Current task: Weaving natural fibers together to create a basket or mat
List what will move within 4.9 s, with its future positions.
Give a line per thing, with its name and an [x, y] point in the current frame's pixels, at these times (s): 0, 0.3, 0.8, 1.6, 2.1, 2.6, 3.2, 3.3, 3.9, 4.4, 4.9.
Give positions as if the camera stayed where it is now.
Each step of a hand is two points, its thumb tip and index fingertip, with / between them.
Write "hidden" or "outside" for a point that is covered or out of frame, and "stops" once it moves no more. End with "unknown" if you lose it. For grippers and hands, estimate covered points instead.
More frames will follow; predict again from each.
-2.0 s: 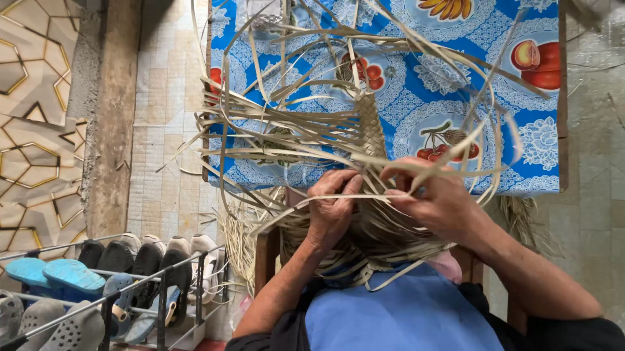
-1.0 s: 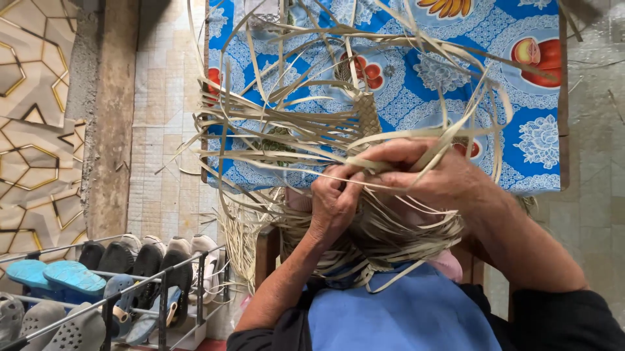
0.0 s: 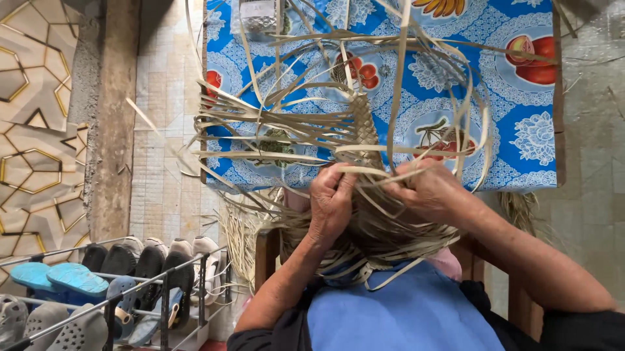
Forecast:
left hand: [354, 168]/[358, 168] [361, 173]/[359, 174] [354, 181]/[352, 190] [354, 169]/[353, 175] [360, 163]/[356, 169] [367, 168]/[365, 169] [366, 170]/[364, 165] [359, 166]/[355, 164] [363, 166]/[363, 162] [356, 159]/[360, 163] [365, 162]/[357, 170]
right hand: [390, 183]/[389, 189] [382, 187]/[384, 187] [358, 171]/[341, 171] [348, 164]/[350, 170] [397, 165]/[391, 164] [380, 178]/[386, 184] [373, 165]/[379, 179] [365, 169]/[365, 180] [363, 158]/[354, 159] [378, 162]/[375, 166] [475, 186]/[513, 162]

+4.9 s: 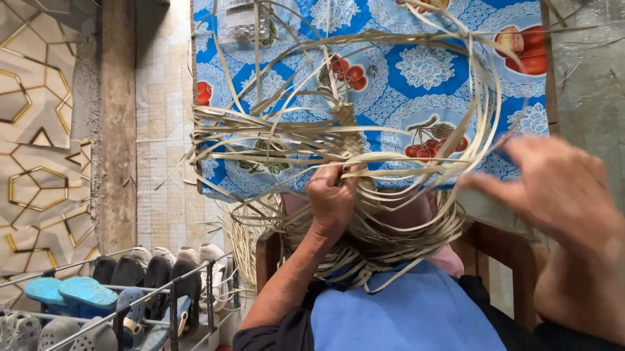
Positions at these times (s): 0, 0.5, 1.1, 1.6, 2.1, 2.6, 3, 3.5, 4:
partly woven palm-leaf mat with loose strips: [352, 151] [342, 154] [335, 152] [335, 155] [373, 183] [390, 184] [376, 171] [377, 162] [419, 164]
left hand: [356, 165]/[349, 173] [337, 164]/[341, 153] [161, 112]/[181, 117] [300, 188]/[303, 178] [345, 218]/[345, 201] [221, 181]/[211, 177] [380, 191]/[363, 200] [365, 202]/[357, 180] [309, 65]/[272, 24]
right hand: [465, 186]/[504, 159] [407, 197]/[413, 209] [465, 185]/[484, 220] [344, 147]/[339, 142] [359, 201]/[360, 194] [379, 201]/[385, 191] [374, 201]/[369, 190] [378, 149]/[375, 136] [430, 169]/[429, 150]

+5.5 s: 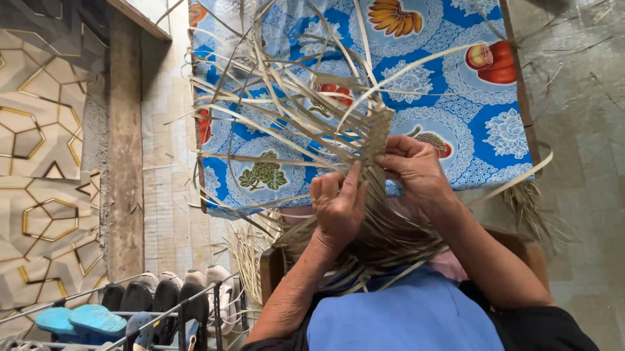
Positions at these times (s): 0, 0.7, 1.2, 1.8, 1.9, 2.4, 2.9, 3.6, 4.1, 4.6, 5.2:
partly woven palm-leaf mat with loose strips: [372, 161] [370, 157] [365, 157] [363, 156] [363, 155] [360, 156] [360, 155] [366, 158] [364, 161] stops
left hand: [367, 183]/[360, 162] [370, 183]/[361, 166] [357, 169]/[352, 169] [352, 175]/[348, 162] [349, 173]/[347, 160] [357, 162]/[352, 162] [366, 190]/[353, 165] [183, 204]/[156, 204] [347, 182]/[353, 173] [319, 179]/[324, 171] [347, 185]/[334, 194]
right hand: [371, 157]/[378, 146] [374, 155]/[376, 144] [370, 160]/[373, 148] [363, 158]/[368, 146] [361, 160]/[367, 146] [348, 158]/[360, 154] [339, 162]/[346, 155] [359, 165]/[356, 155] [348, 181]/[359, 168] [347, 180]/[357, 166] [344, 179]/[355, 164]

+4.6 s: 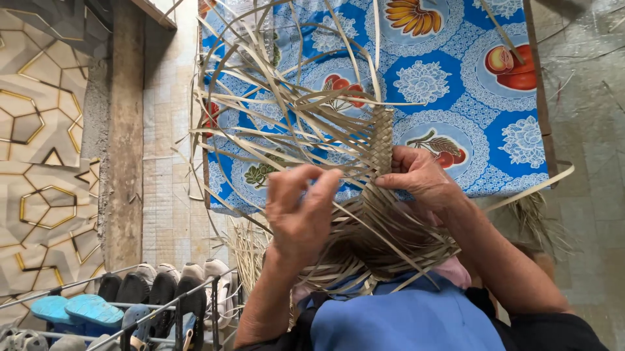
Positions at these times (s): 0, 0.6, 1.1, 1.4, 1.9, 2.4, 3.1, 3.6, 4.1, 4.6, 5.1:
partly woven palm-leaf mat with loose strips: [379, 163] [377, 163] [378, 163] [371, 165] [370, 163] [370, 167] [366, 166] [373, 164] [373, 165] stops
left hand: [336, 183]/[341, 174] [361, 189]/[347, 197] [366, 191]/[333, 163] [373, 184]/[368, 193] [363, 186]/[367, 190] [362, 183]/[360, 187] [352, 190]/[348, 186] [356, 188]/[356, 189] stops
right hand: [362, 184]/[372, 170] [358, 183]/[371, 167] [360, 180]/[368, 161] [351, 182]/[363, 163] [342, 166]/[365, 181] [330, 122]/[332, 120] [366, 162]/[388, 174] [370, 178]/[383, 176] [369, 182]/[376, 179] [368, 168]/[394, 176] [359, 187]/[372, 184]

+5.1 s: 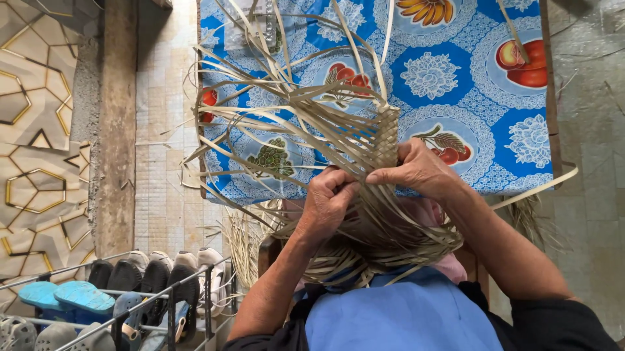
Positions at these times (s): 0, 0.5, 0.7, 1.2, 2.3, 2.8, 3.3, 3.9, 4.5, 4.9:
partly woven palm-leaf mat with loose strips: [381, 162] [382, 162] [383, 162] [381, 162] [374, 162] stops
right hand: [362, 181]/[375, 178] [355, 178]/[373, 176] [360, 180]/[368, 173] [357, 179]/[365, 175] [386, 206]/[385, 206] [380, 200]/[379, 198] [374, 179]/[353, 176] [361, 168]/[360, 170] [374, 221]/[387, 220] [387, 191]/[393, 191]

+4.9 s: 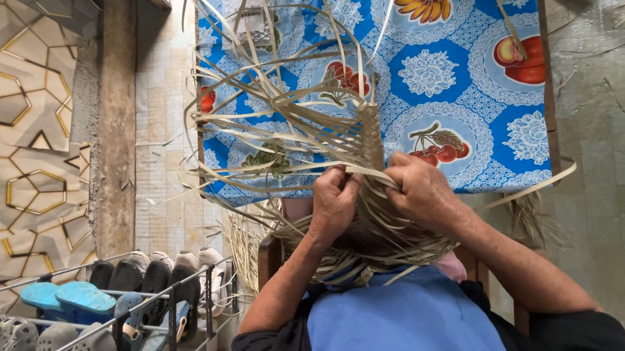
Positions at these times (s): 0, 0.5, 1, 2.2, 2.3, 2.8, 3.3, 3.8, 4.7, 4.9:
left hand: [359, 174]/[358, 182] [363, 174]/[353, 184] [360, 172]/[361, 171] [363, 173]/[363, 176] [360, 176]/[366, 178] [368, 167]/[367, 175] [367, 167]/[364, 168] [369, 168]/[367, 171] [370, 166]/[367, 169] [366, 163]/[367, 168]
right hand: [385, 189]/[392, 189] [382, 189]/[383, 188] [365, 177]/[373, 185] [374, 182]/[362, 180] [373, 190]/[363, 182] [401, 177]/[408, 178] [383, 161]/[396, 160] [384, 182]/[386, 183] [383, 172]/[381, 177] [379, 156]/[389, 146]

